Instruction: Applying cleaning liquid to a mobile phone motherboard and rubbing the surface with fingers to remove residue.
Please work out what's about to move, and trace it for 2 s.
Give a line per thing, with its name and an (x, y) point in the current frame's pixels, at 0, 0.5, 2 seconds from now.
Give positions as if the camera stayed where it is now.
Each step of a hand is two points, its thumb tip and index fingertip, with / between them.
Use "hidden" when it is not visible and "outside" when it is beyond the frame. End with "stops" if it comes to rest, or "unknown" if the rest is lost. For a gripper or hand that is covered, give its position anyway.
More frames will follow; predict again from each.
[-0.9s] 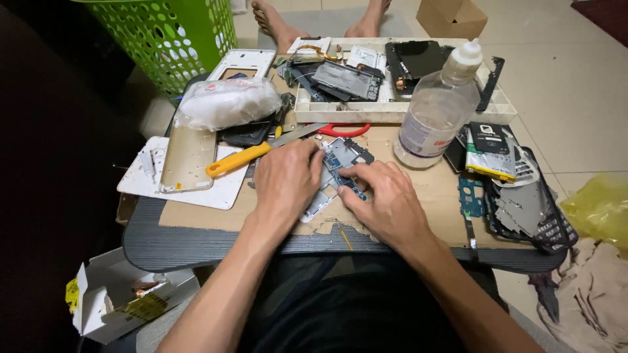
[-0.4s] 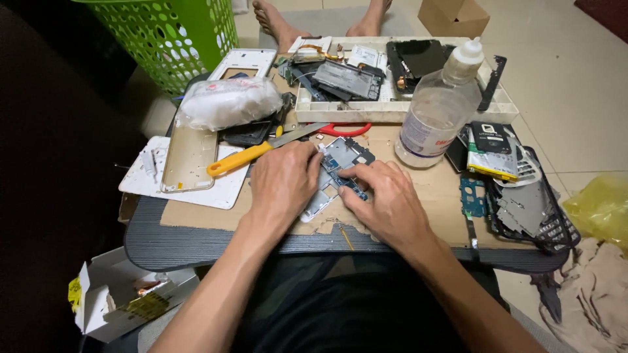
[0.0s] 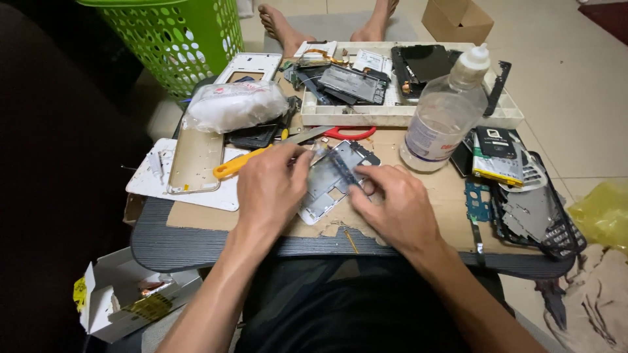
blue phone motherboard: (344, 169) (358, 173) (359, 180)
left hand: (306, 157)/(306, 160) (316, 170)/(314, 173) (329, 169)/(324, 171)
right hand: (350, 189)/(354, 173) (352, 191)/(366, 168) (359, 189)/(361, 175)

